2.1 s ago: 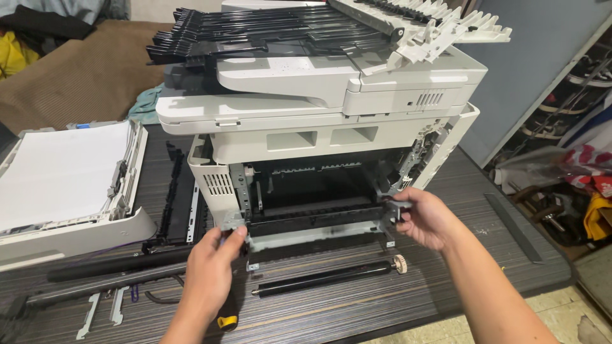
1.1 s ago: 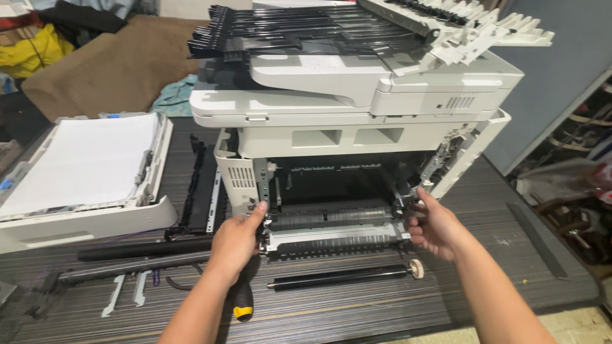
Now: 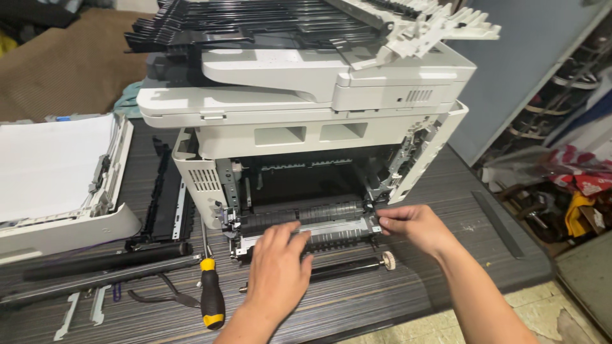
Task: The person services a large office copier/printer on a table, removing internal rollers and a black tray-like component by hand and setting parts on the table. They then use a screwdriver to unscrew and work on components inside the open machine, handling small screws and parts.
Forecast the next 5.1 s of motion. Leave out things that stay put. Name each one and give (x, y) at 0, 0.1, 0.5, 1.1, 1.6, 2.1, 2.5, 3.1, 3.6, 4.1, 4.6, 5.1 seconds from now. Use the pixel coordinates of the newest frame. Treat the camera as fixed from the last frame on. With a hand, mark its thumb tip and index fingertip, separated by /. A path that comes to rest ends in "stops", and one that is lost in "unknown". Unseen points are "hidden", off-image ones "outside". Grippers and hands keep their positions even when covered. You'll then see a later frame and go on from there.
black roller with white gear: (323, 272) (323, 272) (323, 272) (323, 272) (323, 272) (323, 272) (316, 275) (325, 224) (311, 231) (302, 228) stops
left hand: (309, 258)/(306, 233) (307, 259)/(306, 236) (298, 257)/(304, 238) (295, 256)/(302, 237) (296, 258)/(303, 237) (300, 259)/(303, 237) (307, 292)/(315, 268) (319, 234)/(326, 213) (304, 242)/(314, 222) (293, 244)/(308, 218) (310, 245)/(309, 223) (306, 245)/(303, 229)
right hand: (383, 220)/(377, 213) (381, 220)/(375, 214) (378, 219)/(378, 210) (378, 218)/(379, 212) (380, 219)/(382, 212) (389, 218)/(389, 213) (386, 256)/(388, 258) (423, 216)/(422, 208) (398, 218)/(399, 209) (383, 221)/(384, 212) (384, 217)/(382, 219) (384, 227)/(381, 216)

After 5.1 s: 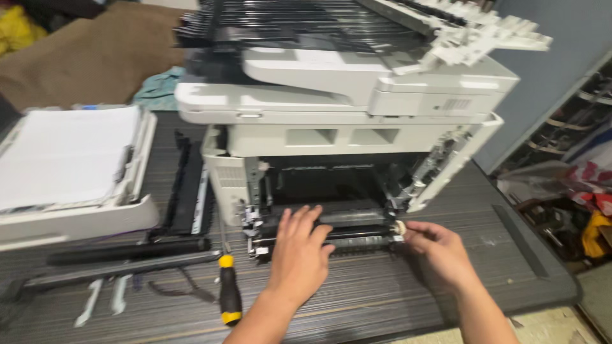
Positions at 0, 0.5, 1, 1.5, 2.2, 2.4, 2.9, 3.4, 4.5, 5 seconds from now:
long metal heater bar with wires: (124, 269) (124, 269) (124, 269) (103, 273) (147, 259) (140, 256) (116, 229) (149, 205) (226, 172) (219, 188)
black fuser film sleeve: (129, 252) (129, 252) (129, 252) (142, 250) (157, 237) (160, 222) (221, 198) (334, 201) (362, 214) (384, 215)
left hand: (331, 247)/(329, 232) (327, 251)/(328, 241) (184, 244)/(194, 229) (41, 279)/(27, 269) (52, 269)/(59, 273) (36, 263)/(49, 266) outside outside/(9, 216) (87, 186)/(108, 179) (76, 190)/(92, 184)
right hand: (408, 234)/(405, 223) (417, 231)/(418, 223) (323, 234)/(324, 225) (177, 262)/(177, 248) (195, 245)/(180, 226) (206, 247)/(192, 226) (233, 238)/(243, 241) (329, 227)/(334, 228) (354, 244)/(365, 261) (392, 238)/(397, 230)

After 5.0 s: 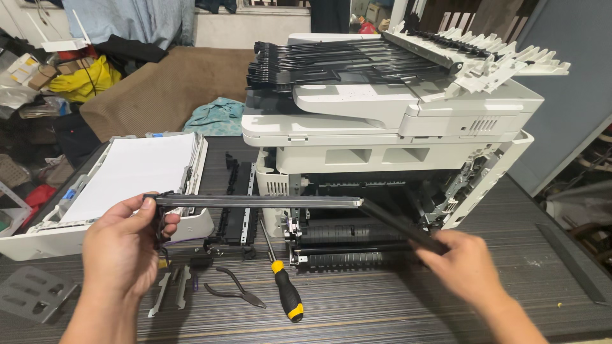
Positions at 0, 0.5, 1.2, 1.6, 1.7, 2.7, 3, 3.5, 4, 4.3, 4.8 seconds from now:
long metal heater bar with wires: (256, 202) (265, 211) (307, 221) (318, 219) (318, 219) (346, 226) (348, 225) (355, 225) (362, 226) (371, 226) (356, 226)
black fuser film sleeve: (409, 229) (418, 227) (409, 232) (414, 229) (414, 230) (394, 228) (395, 228) (391, 229) (381, 228) (380, 226) (360, 226)
left hand: (146, 201)/(157, 197) (159, 201)/(166, 196) (207, 211)/(210, 205) (222, 211)/(226, 202) (227, 211)/(230, 202) (254, 223)/(256, 219) (254, 221)/(256, 214) (267, 221)/(269, 214) (275, 222)/(284, 219) (289, 225)/(295, 222) (279, 224)/(280, 221)
right hand: (418, 252)/(422, 244) (427, 240)/(442, 225) (395, 239)/(409, 229) (401, 236)/(409, 231) (400, 239)/(407, 231) (380, 238)/(390, 228) (383, 239)/(389, 227) (378, 240)/(388, 233) (372, 237)/(378, 226) (367, 236)/(372, 226) (361, 239)/(369, 226)

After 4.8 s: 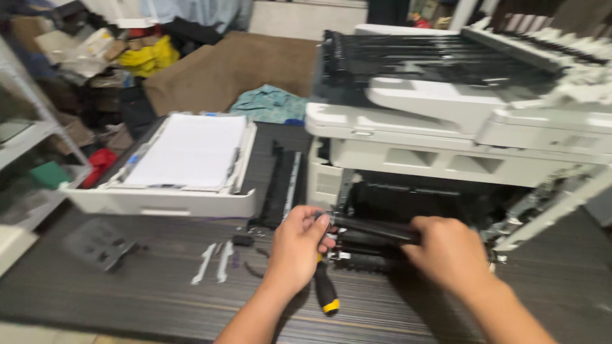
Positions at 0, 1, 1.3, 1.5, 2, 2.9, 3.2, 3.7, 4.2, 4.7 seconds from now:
long metal heater bar with wires: (406, 234) (243, 225) (221, 230) (225, 229) (237, 226) (295, 237) (307, 239) (337, 248) (354, 254) (375, 260)
black fuser film sleeve: (411, 235) (245, 223) (224, 229) (227, 228) (240, 225) (298, 236) (309, 238) (339, 247) (356, 253) (377, 259)
small black end cap: (287, 242) (287, 242) (287, 242) (287, 240) (289, 249) (381, 212) (394, 216) (417, 232) (442, 241) (458, 254)
left hand: (324, 220)/(324, 216) (265, 227)/(274, 212) (245, 230)/(248, 227) (247, 232)/(244, 236) (256, 227)/(257, 228) (318, 236)/(317, 230) (332, 240)/(333, 225) (359, 248)/(358, 238) (379, 254)/(366, 265) (404, 265)/(396, 263)
right hand: (406, 247)/(416, 235) (339, 226)/(350, 225) (302, 260)/(296, 253) (297, 259)/(286, 254) (286, 261)/(289, 250) (390, 219)/(387, 207) (403, 223)/(400, 211) (431, 237)/(430, 213) (460, 253)/(453, 239) (468, 244)/(471, 230)

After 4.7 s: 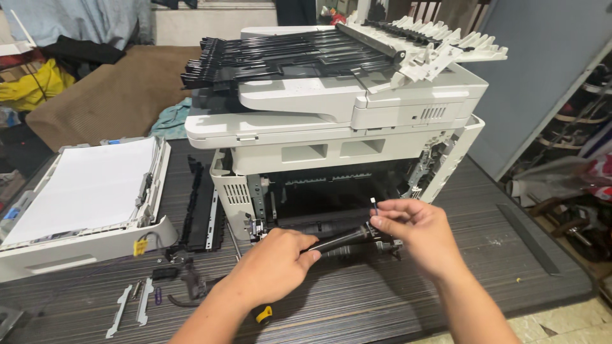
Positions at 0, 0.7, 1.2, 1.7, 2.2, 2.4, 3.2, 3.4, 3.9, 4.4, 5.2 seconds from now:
long metal heater bar with wires: (292, 256) (323, 244) (325, 237) (325, 234) (328, 235) (329, 233) (326, 235) (328, 233) (328, 237) (330, 236) (332, 231)
black fuser film sleeve: (294, 255) (323, 244) (325, 237) (325, 234) (328, 235) (329, 233) (325, 235) (327, 233) (328, 238) (330, 236) (331, 231)
small black end cap: (371, 231) (401, 224) (396, 219) (393, 217) (397, 215) (397, 215) (397, 218) (398, 215) (396, 222) (398, 221) (402, 213)
left hand: (317, 254)/(314, 254) (352, 251)/(345, 244) (348, 240)/(340, 235) (348, 238)/(339, 236) (356, 237)/(347, 236) (355, 237)/(347, 235) (256, 256)/(246, 236) (262, 254)/(249, 235) (265, 255)/(251, 238) (281, 261)/(251, 238) (278, 258)/(258, 238)
right hand: (377, 221)/(378, 206) (412, 229)/(410, 213) (408, 217)/(409, 204) (406, 214)/(406, 203) (412, 210)/(411, 202) (410, 211)/(411, 203) (410, 206)/(410, 201) (409, 204)/(411, 198) (407, 214)/(412, 210) (411, 221)/(416, 210) (418, 211)/(423, 203)

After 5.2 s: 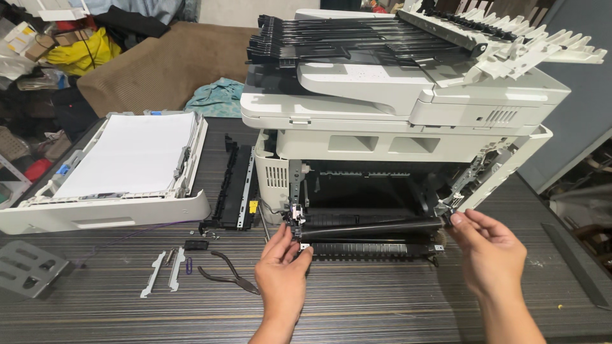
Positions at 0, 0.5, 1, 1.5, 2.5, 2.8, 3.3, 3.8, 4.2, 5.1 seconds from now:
long metal heater bar with wires: (371, 228) (370, 232) (368, 235) (367, 236) (368, 241) stops
black fuser film sleeve: (371, 228) (370, 232) (368, 235) (367, 236) (368, 240) (368, 240) (367, 243) (369, 243) stops
small black end cap: (447, 220) (442, 227) (440, 234) (440, 235) (435, 235) (433, 235) (433, 237) stops
left hand: (309, 248)/(290, 226) (309, 248)/(290, 225) (307, 248)/(289, 227) (290, 235)/(283, 227) (282, 223)/(281, 217) (284, 223)/(285, 214) (287, 226)/(282, 217) (289, 227)/(285, 220) stops
right hand: (460, 219)/(466, 211) (453, 226)/(460, 219) (451, 237)/(454, 229) (448, 239)/(454, 232) (393, 232)/(404, 216) (298, 289)/(297, 202) (298, 271)/(297, 211) stops

